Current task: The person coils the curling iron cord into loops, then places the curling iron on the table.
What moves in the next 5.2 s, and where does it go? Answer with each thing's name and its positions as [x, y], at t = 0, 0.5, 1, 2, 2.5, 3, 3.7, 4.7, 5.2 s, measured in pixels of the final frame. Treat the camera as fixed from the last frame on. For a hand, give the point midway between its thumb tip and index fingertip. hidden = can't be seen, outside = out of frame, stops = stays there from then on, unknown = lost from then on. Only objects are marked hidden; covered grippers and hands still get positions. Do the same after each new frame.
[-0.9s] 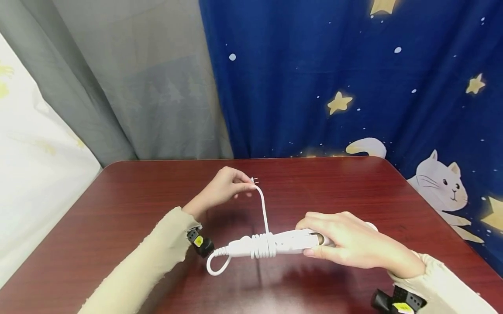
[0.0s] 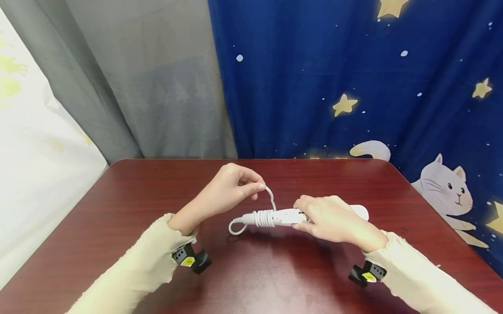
white curling iron with cord: [291, 217] [299, 190] [311, 178] [328, 163] [316, 197] [305, 224] [294, 233] [305, 176] [343, 141]
left hand: [260, 190] [264, 207] [261, 209] [267, 212] [258, 202] [253, 182] [260, 169] [275, 201] [267, 203]
right hand: [292, 221] [298, 194] [313, 181] [337, 171] [327, 205] [313, 229] [296, 237] [308, 181] [344, 152]

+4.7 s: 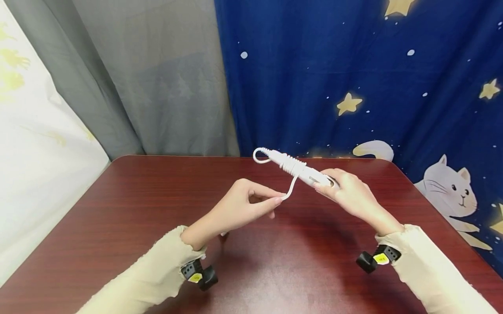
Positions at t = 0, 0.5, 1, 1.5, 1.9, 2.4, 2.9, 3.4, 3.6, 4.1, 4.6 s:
white curling iron with cord: [310, 175] [349, 140] [340, 152] [313, 188] [307, 209] [293, 230] [290, 242] [289, 232] [292, 224] [299, 200] [311, 179]
left hand: [280, 201] [271, 202] [259, 203] [253, 206] [243, 190] [241, 172] [249, 169] [252, 157] [257, 160] [271, 192] [274, 218]
right hand: [312, 181] [349, 152] [345, 161] [321, 195] [314, 214] [296, 234] [289, 245] [289, 237] [290, 228] [296, 203] [309, 184]

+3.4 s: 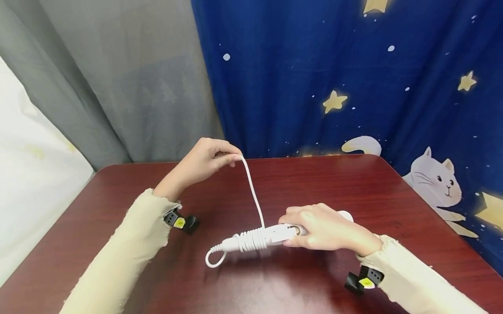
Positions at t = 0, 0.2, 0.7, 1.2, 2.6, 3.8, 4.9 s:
white curling iron with cord: [278, 234] [280, 225] [287, 201] [298, 179] [291, 214] [287, 237] [293, 196]
left hand: [237, 159] [241, 163] [256, 195] [261, 221] [251, 216] [261, 211] [272, 231]
right hand: [279, 239] [280, 229] [285, 204] [297, 184] [289, 219] [286, 242] [289, 202]

